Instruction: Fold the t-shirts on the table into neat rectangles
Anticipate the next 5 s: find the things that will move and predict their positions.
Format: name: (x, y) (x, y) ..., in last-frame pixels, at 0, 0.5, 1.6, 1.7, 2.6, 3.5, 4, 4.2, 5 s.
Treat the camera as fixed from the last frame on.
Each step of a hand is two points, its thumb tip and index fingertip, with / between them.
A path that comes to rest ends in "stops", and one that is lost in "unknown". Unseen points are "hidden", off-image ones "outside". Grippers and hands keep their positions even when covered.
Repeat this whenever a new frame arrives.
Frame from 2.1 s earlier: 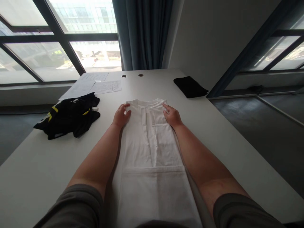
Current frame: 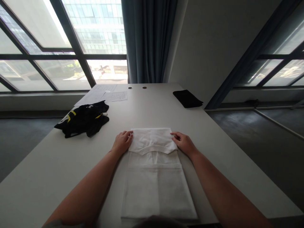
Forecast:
white t-shirt: (154, 168) (155, 169) (155, 170) (155, 171) (154, 160) (156, 164) (160, 167) (155, 157) (154, 156)
left hand: (132, 136)/(133, 133) (132, 137)/(133, 135) (146, 141)/(144, 132) (145, 141)/(143, 132) (134, 197)/(140, 182) (127, 188)/(130, 184) (129, 153)/(130, 154) (133, 140)/(132, 142) (153, 148)/(151, 138)
right hand: (173, 138)/(170, 135) (173, 140)/(171, 139) (160, 139)/(161, 130) (160, 139)/(162, 130) (176, 205)/(168, 186) (195, 198)/(184, 194) (191, 150)/(187, 157) (174, 136)/(173, 141) (161, 146)/(160, 137)

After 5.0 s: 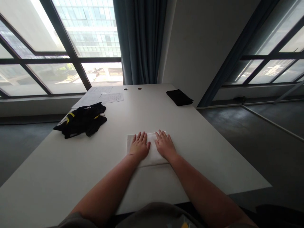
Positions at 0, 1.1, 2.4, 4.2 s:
white t-shirt: (150, 150) (149, 152) (150, 146) (179, 94)
left hand: (149, 143)/(147, 134) (131, 144)/(127, 136) (125, 139)/(123, 134) (127, 135)/(125, 129)
right hand: (156, 140)/(155, 133) (168, 138)/(168, 132) (167, 140)/(158, 131) (183, 100)/(186, 97)

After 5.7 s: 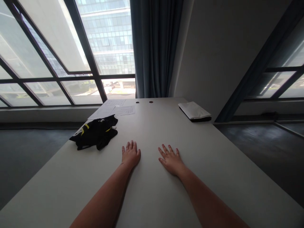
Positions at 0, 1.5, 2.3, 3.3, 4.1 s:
black t-shirt with white and yellow print: (89, 130) (91, 132) (140, 146) (145, 153) (146, 155)
right hand: (160, 158)/(159, 148) (161, 161)/(159, 151) (159, 166)/(154, 157) (163, 155)/(165, 157) (166, 153)/(168, 158)

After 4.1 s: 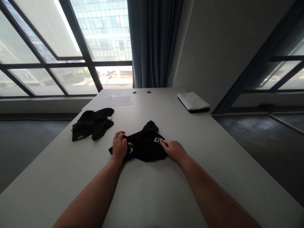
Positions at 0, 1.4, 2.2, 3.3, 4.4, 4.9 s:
black t-shirt with white and yellow print: (142, 145) (155, 141) (154, 162) (156, 164) (142, 155) (145, 154)
left hand: (124, 139)/(126, 138) (135, 140)/(135, 139) (134, 140)/(135, 139) (124, 137)/(127, 136) (106, 133)/(105, 130) (140, 149)/(142, 141)
right hand: (162, 143)/(164, 148) (159, 150)/(161, 150) (152, 191)/(143, 179) (183, 136)/(179, 134) (176, 131)/(178, 137) (167, 140)/(168, 135)

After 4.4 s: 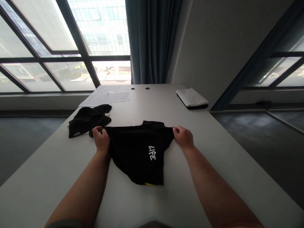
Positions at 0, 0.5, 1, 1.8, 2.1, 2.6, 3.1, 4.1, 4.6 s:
black t-shirt with white and yellow print: (140, 151) (143, 150) (143, 153) (146, 160) (144, 157) (143, 158) (142, 156) (141, 149) (143, 149)
left hand: (104, 129)/(102, 127) (138, 145)/(140, 137) (133, 138)/(129, 140) (137, 141)/(137, 134) (125, 134)/(123, 135) (132, 139)/(135, 133) (128, 136)/(126, 130) (122, 134)/(117, 130) (131, 137)/(132, 131)
right hand: (174, 128)/(176, 134) (165, 136)/(166, 131) (163, 138)/(169, 141) (162, 134)/(162, 131) (164, 134)/(166, 136) (159, 140)/(158, 137) (166, 146)/(166, 143) (177, 129)/(174, 128) (168, 155)/(173, 157)

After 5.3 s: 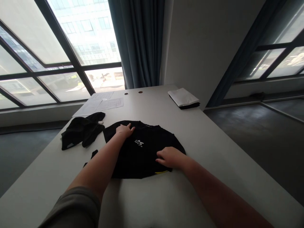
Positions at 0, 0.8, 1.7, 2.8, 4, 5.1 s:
black t-shirt with white and yellow print: (140, 151) (142, 145) (137, 138) (135, 133) (140, 152) (141, 169)
left hand: (135, 127)/(130, 123) (133, 123)/(129, 119) (126, 120)/(120, 118) (110, 168)/(111, 156) (111, 170)/(112, 170) outside
right hand: (157, 161)/(161, 163) (161, 149)/(165, 138) (164, 123)/(165, 117) (142, 160)/(135, 157) (194, 172)/(194, 173) (191, 210)/(182, 192)

